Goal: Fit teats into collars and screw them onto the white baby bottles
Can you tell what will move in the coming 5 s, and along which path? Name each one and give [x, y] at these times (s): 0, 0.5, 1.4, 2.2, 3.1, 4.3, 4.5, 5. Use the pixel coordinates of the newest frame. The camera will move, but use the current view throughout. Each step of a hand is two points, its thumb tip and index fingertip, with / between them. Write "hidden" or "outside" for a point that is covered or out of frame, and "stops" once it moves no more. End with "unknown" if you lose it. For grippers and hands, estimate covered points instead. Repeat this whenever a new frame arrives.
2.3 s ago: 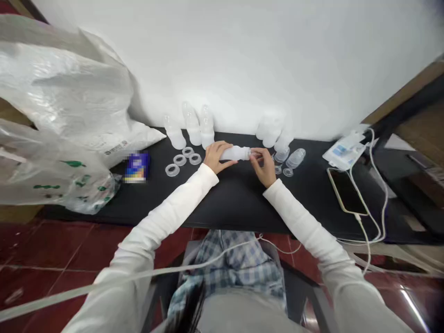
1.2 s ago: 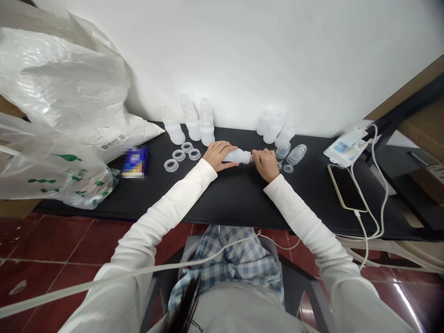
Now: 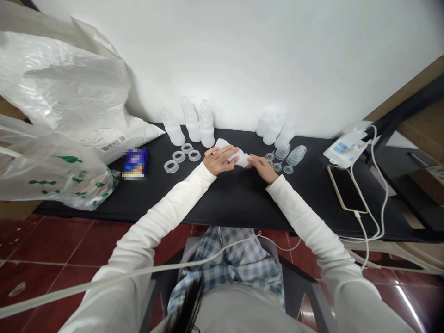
white baby bottle: [231, 153] [232, 150] [235, 160] [238, 158] [234, 140] [226, 132] [223, 131] [218, 129]
translucent collar with teat: [247, 161] [247, 145] [250, 159] [252, 156] [241, 133] [227, 123] [223, 122] [217, 119]
clear bottle cap: [299, 153] [284, 155] [259, 158] [258, 156] [244, 130] [227, 115] [223, 114] [217, 111]
left hand: [234, 156]/[236, 158] [235, 158]/[230, 144] [241, 170]/[240, 152] [246, 167]/[243, 151] [239, 145]/[230, 136] [239, 148]/[239, 138] [237, 147]/[236, 138] [231, 147]/[232, 140]
right hand: [247, 157]/[247, 168] [294, 139]/[300, 135] [254, 155]/[254, 151] [257, 148]/[256, 152] [254, 152]/[255, 146] [255, 156]/[254, 158] [256, 157]/[257, 159] [261, 159]/[261, 158]

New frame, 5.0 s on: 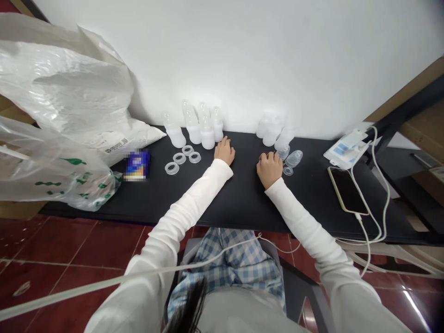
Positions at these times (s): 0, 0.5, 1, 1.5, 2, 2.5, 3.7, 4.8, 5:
translucent collar ring: [195, 157] [195, 157] [228, 158] [239, 160] [242, 160] stops
left hand: [231, 148]/[232, 142] [213, 158]/[212, 151] [232, 160]/[232, 152] [238, 151]/[233, 158] [244, 160]/[240, 157] [243, 160]/[240, 158] [244, 162]/[233, 158] [243, 158]/[236, 162] [244, 159]/[237, 163]
right hand: [261, 161]/[260, 160] [262, 160]/[256, 159] [250, 158]/[245, 156] [244, 160]/[244, 159] [244, 160]/[247, 155] [241, 160]/[243, 160] [240, 160]/[245, 161] stops

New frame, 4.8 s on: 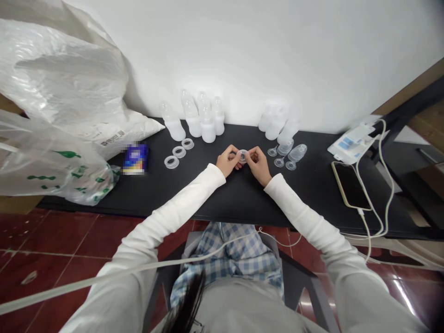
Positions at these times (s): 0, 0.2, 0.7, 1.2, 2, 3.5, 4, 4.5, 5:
translucent collar ring: [243, 156] [243, 157] [243, 152] [243, 154] [248, 152] [257, 146] [250, 146] stops
clear silicone teat: [243, 156] [244, 157] [243, 153] [244, 155] [253, 150] [263, 146] [256, 147] [254, 152] [254, 150]
white baby bottle: [265, 120] [265, 120] [265, 120] [265, 120] [265, 120] [236, 147] [232, 146] stops
left hand: [246, 152]/[238, 156] [246, 153]/[239, 157] [246, 154]/[241, 151] [244, 158]/[240, 155] [239, 154]/[240, 145] [236, 153]/[229, 141] [231, 144]/[224, 141] [230, 141]/[223, 148] [227, 139]/[223, 147]
right hand: [243, 152]/[248, 156] [242, 153]/[249, 158] [242, 154]/[248, 153] [239, 156]/[249, 155] [250, 148]/[254, 151] [263, 141]/[263, 144] [252, 149]/[253, 144] [254, 154]/[250, 157] [250, 153]/[250, 146]

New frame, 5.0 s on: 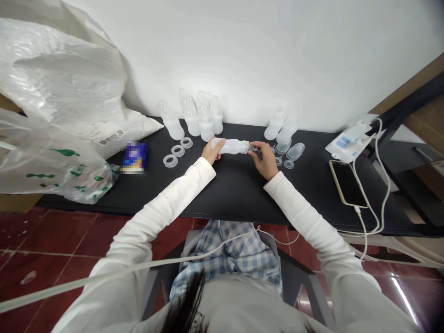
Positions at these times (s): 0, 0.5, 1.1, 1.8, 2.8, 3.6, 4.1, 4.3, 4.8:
left hand: [226, 138]/[221, 146] [229, 141]/[223, 143] [227, 139]/[221, 143] [229, 141]/[223, 143] [235, 158]/[232, 146] [229, 154]/[231, 150] [229, 154]/[230, 144] [224, 151]/[226, 141] [222, 148]/[218, 135]
right hand: [249, 151]/[248, 145] [250, 150]/[250, 159] [241, 159]/[244, 143] [247, 153]/[246, 153] [252, 150]/[248, 155] [245, 156]/[246, 147] [283, 134]/[278, 132] [285, 139]/[286, 137] [284, 133]/[284, 132]

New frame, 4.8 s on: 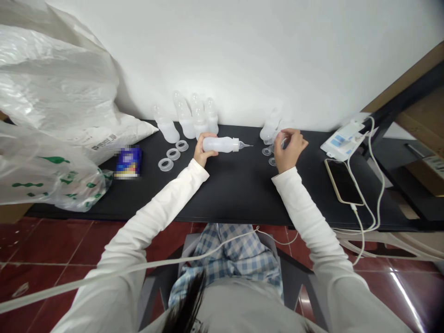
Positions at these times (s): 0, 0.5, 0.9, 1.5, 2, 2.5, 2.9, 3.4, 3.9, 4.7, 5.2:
translucent collar ring: [237, 144] [242, 150] [245, 154] [248, 155] [209, 138] [193, 133] [192, 129] stops
white baby bottle: [219, 144] [225, 149] [227, 153] [231, 155] [212, 147] [195, 140] stops
clear bottle cap: [284, 142] [251, 150] [252, 153] [254, 155] [207, 129] [191, 124] [189, 119] stops
translucent collar ring: [182, 145] [182, 145] [182, 145] [182, 145] [182, 145] hidden hidden hidden [225, 149] [238, 153] [236, 154]
clear silicone teat: [266, 151] hidden hidden hidden hidden hidden hidden hidden [239, 154] [242, 155] [237, 156]
left hand: [218, 150]/[213, 137] [224, 153]/[222, 142] [227, 145]/[221, 150] [232, 164]/[228, 150] [218, 151]/[207, 145] [201, 145]/[188, 141] [197, 145]/[184, 132] [203, 155]/[198, 149] [228, 152]/[226, 146] [240, 155]/[235, 150] [238, 154]/[235, 151]
right hand: [278, 133]/[279, 132] [257, 147]/[255, 144] [256, 147]/[250, 150] [261, 143]/[253, 151] [249, 151]/[249, 152] [260, 153]/[262, 153] [260, 153]/[260, 150] [247, 151]/[244, 149] [240, 152]/[237, 150] [239, 152]/[244, 150] [238, 154]/[238, 155]

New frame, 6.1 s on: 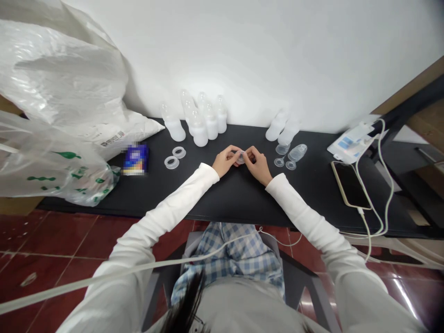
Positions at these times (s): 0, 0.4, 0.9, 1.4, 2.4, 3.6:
right hand: [242, 153]/[246, 159] [240, 155]/[246, 160] [241, 156]/[245, 155] [239, 157]/[247, 158] [239, 157]/[248, 156] [245, 151]/[251, 152]

